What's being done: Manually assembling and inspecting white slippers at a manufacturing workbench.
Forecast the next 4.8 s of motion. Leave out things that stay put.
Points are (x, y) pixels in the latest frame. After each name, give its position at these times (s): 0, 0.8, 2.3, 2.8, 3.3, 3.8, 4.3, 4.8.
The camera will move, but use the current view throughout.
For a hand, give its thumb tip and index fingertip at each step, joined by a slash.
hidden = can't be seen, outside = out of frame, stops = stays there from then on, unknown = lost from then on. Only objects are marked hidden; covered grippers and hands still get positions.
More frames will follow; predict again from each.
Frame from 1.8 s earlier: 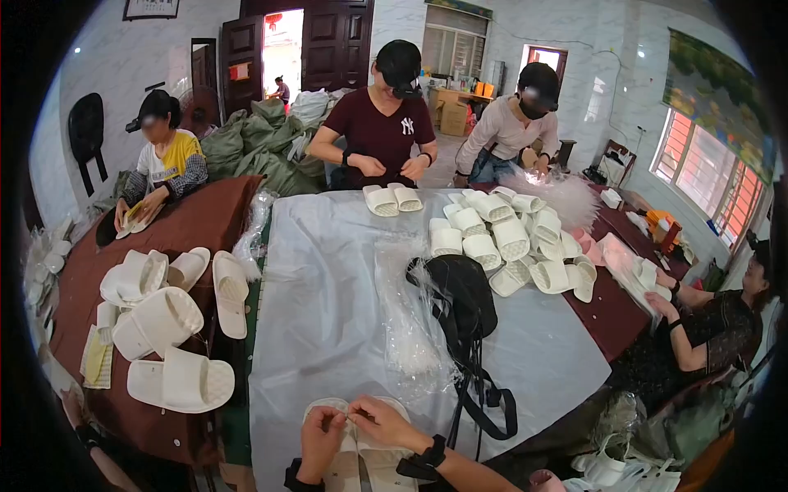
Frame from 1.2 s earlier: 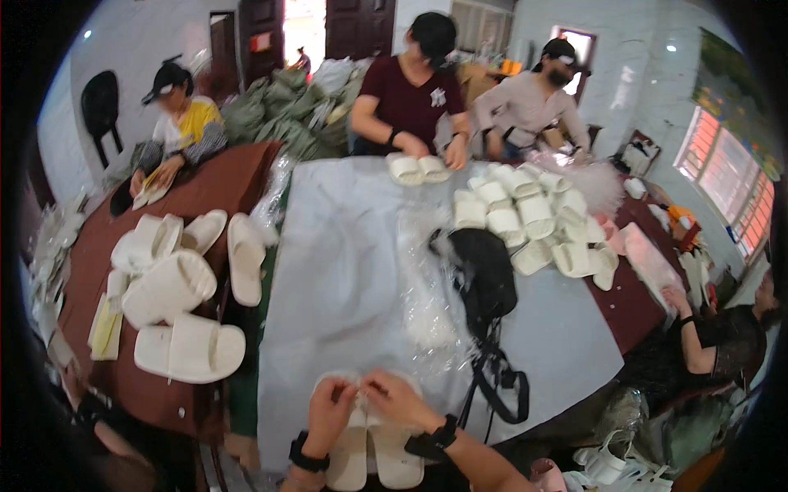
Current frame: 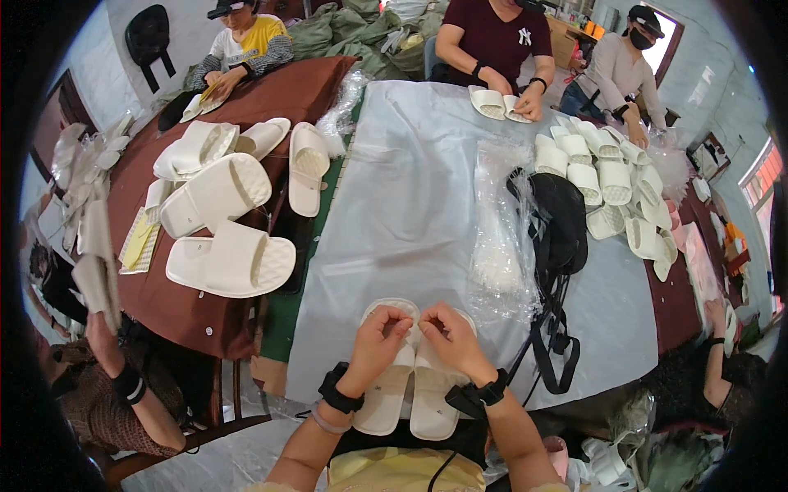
white slipper: (385, 367) (392, 368) (629, 290) stops
white slipper: (440, 374) (441, 376) (654, 305) stops
white slipper: hidden (165, 285) (165, 285) (165, 285) (165, 285) (151, 299) (147, 296) (448, 403)
white slipper: hidden (168, 238) (168, 238) (168, 238) (168, 238) (153, 257) (150, 255) (490, 377)
right hand: (423, 327)/(425, 321) (426, 327)/(428, 322) (553, 365)/(550, 352) (531, 374)/(525, 363) (516, 383)/(510, 376) (491, 387)/(485, 381) (486, 390)/(480, 382) (510, 397)/(492, 363)

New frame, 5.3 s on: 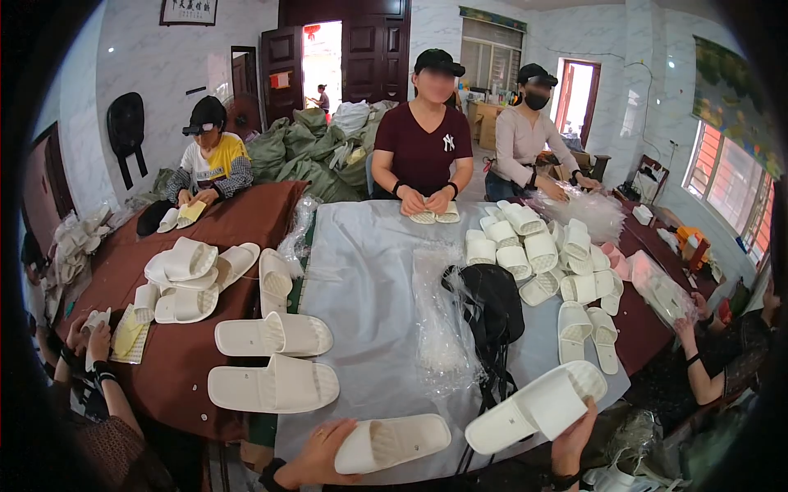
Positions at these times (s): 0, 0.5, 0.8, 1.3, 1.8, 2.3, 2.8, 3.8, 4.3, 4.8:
white slipper: (392, 443) (369, 437) (334, 441) (367, 437) (370, 435) (370, 435) (370, 435) (364, 420) stops
white slipper: (537, 407) (421, 421) (391, 411) (414, 423) stops
white slipper: (273, 385) (273, 385) (273, 385) (273, 385) (307, 386) (333, 340) (334, 307) stops
white slipper: (273, 336) (273, 336) (273, 336) (273, 336) (305, 336) (315, 295) (295, 286) stops
left hand: (361, 474)/(351, 420) (319, 442)/(305, 425) (352, 468)/(313, 440) (371, 463)/(345, 425) (287, 386)/(299, 343) (302, 318)/(298, 309) (346, 413)/(336, 375) (393, 465)/(385, 446) (438, 463)/(441, 453) (384, 429)/(406, 430)
right hand: (588, 398)/(573, 385) (390, 404)/(389, 404) (392, 407)/(374, 388) (432, 417)/(425, 389) (462, 448)/(462, 433) (471, 454)/(469, 442) (433, 453)/(431, 433) (491, 369)/(495, 364) (497, 421)/(498, 419) outside

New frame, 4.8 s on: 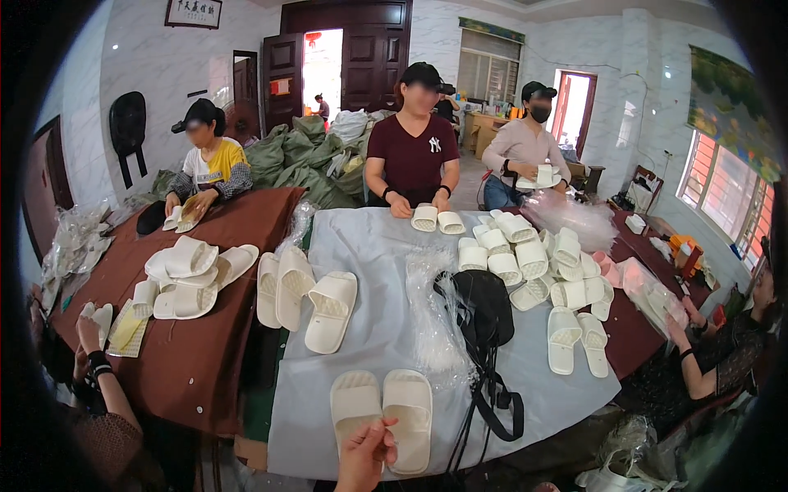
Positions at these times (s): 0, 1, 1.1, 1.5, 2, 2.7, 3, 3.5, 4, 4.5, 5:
white slipper: (408, 419) (408, 419) (408, 419) (408, 419) (408, 419) (404, 418) (404, 425) (402, 427) (368, 431) stops
thin clear plastic tie: hidden (417, 483) (417, 482) (418, 440) (399, 449) (408, 402) (409, 409) (399, 406) (390, 414) (358, 399) (357, 404)
left hand: (378, 424)/(399, 425) outside outside outside (409, 459)/(401, 456) (407, 427)/(412, 429) (412, 424)/(407, 427) (399, 432)/(407, 432) (368, 449)/(382, 440) (341, 437)/(348, 433) (355, 429)/(362, 426)
right hand: outside (424, 464)/(418, 465) (427, 452)/(419, 453) (424, 440)/(422, 443) (411, 440)/(406, 443) (416, 384)/(413, 380) (410, 397)/(410, 398) (403, 389)/(403, 393) (397, 396)/(391, 390) (376, 377)/(373, 376) (360, 389)/(358, 391)

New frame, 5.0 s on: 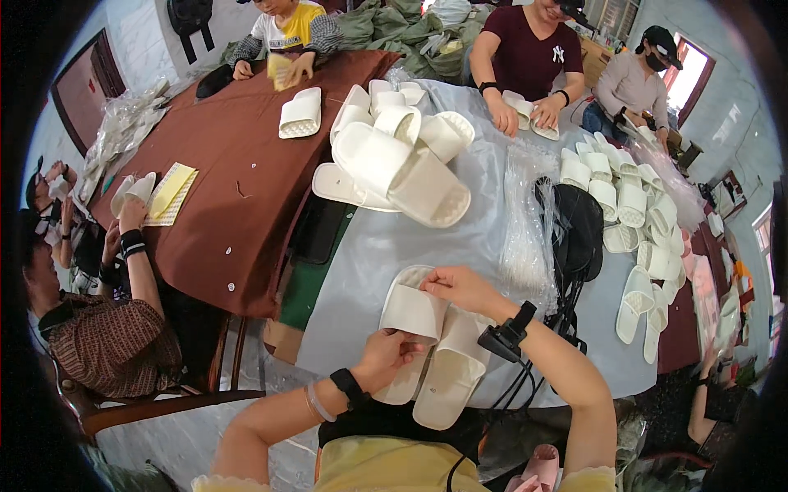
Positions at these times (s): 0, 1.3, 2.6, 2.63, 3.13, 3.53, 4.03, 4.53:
white slipper: (408, 330) (403, 321) (416, 352) (418, 352) (410, 361) (424, 353) stops
thin clear plastic tie: (419, 301) (435, 273) (441, 294) (442, 294) (451, 301) (429, 322) (453, 328) (452, 336)
right hand: (428, 285)/(423, 287) (440, 272)/(437, 269) (451, 291)/(448, 290) (451, 293)/(447, 291) (459, 299)/(454, 294) (511, 347)/(510, 349) (466, 338)/(462, 332) (458, 339)/(460, 333)

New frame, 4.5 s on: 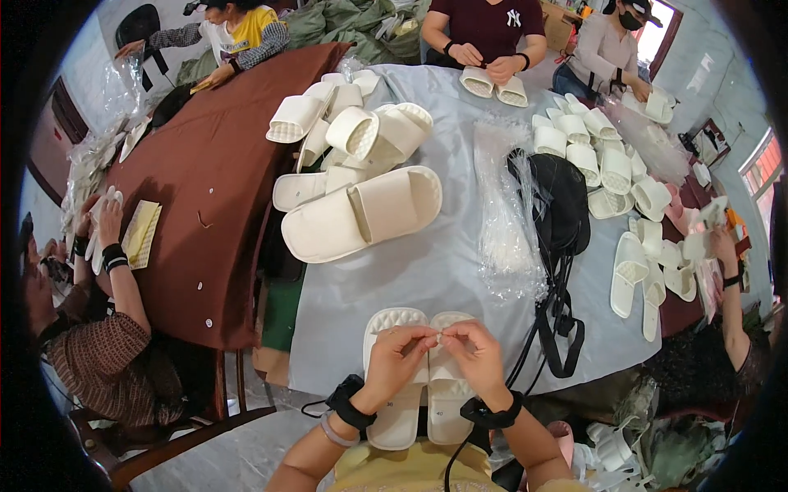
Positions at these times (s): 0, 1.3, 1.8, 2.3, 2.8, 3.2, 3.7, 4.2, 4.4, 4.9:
left hand: (431, 340)/(432, 333) (432, 343)/(432, 337) (432, 344)/(427, 342) (422, 341)/(415, 340) (422, 336)/(417, 335) (421, 338)/(416, 337) (423, 340)/(415, 338) (424, 339)/(417, 337) (428, 341)/(422, 339) (421, 336)/(416, 334)
right hand: (446, 339)/(448, 332) (443, 343)/(446, 335) (441, 345)/(444, 339) (439, 343)/(442, 339) (434, 339)/(437, 335) (436, 346)/(436, 343) (433, 343)/(437, 339) (437, 345)/(440, 338) (439, 345)/(443, 338) (440, 342)/(445, 333)

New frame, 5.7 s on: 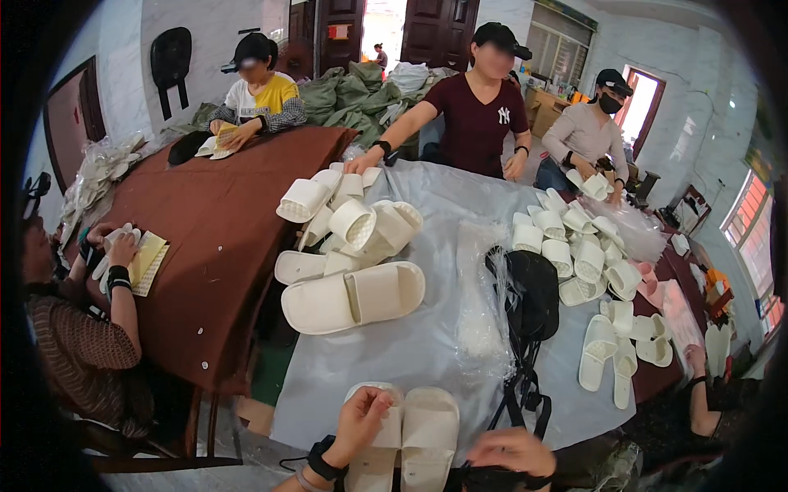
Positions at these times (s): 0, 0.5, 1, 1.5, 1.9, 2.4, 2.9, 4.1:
white slipper: (373, 443) (386, 431) (408, 433) (607, 350) (634, 361) stops
white slipper: (430, 443) (449, 424) (462, 417) (645, 346) (662, 343) stops
white slipper: (324, 303) (324, 303) (324, 303) (324, 303) (324, 303) (327, 299) (357, 392) (380, 400)
white slipper: (384, 292) (384, 292) (384, 292) (384, 292) (384, 292) (381, 288) (425, 382) (443, 405)
left hand: (390, 399)/(391, 400) (396, 408)/(383, 383) (382, 437)/(374, 407) (355, 412)/(355, 396) (351, 350)/(339, 285) (339, 332)/(339, 268) (372, 423)/(372, 362) (382, 454)/(370, 411)
right hand: (502, 459)/(491, 454) (413, 466)/(418, 439) (432, 438)/(444, 430) (627, 359)/(640, 348) (496, 479)/(499, 474) outside (421, 449)/(473, 401) (437, 426)/(435, 381)

